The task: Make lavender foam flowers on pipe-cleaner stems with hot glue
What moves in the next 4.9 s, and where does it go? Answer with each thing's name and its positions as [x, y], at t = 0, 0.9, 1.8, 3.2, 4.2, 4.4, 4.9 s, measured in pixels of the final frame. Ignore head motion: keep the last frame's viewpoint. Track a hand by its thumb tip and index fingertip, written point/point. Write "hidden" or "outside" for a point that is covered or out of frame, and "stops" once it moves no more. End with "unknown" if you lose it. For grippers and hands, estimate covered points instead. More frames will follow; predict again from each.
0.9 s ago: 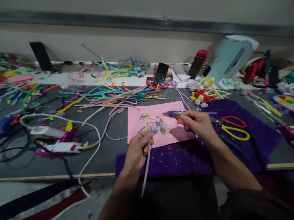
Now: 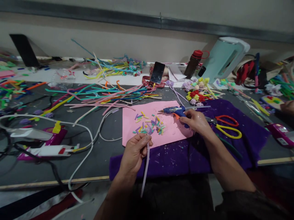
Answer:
blue hot glue gun: [178, 112] [183, 110] [176, 127] [176, 130] [182, 119] [180, 110] [177, 113]
right hand: [181, 118]/[183, 119] [185, 126]/[183, 118] [183, 137]/[182, 141] [182, 140]/[180, 139] [186, 129]/[185, 131] [185, 119]/[185, 122] [182, 117]/[185, 114]

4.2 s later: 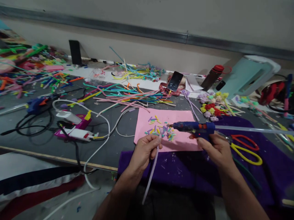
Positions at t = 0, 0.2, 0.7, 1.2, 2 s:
blue hot glue gun: [197, 128] [194, 119] [190, 122] stops
right hand: [199, 139]/[197, 141] [198, 129]/[198, 133] [195, 127]/[199, 125] [175, 131]/[173, 132] [173, 134]/[174, 135]

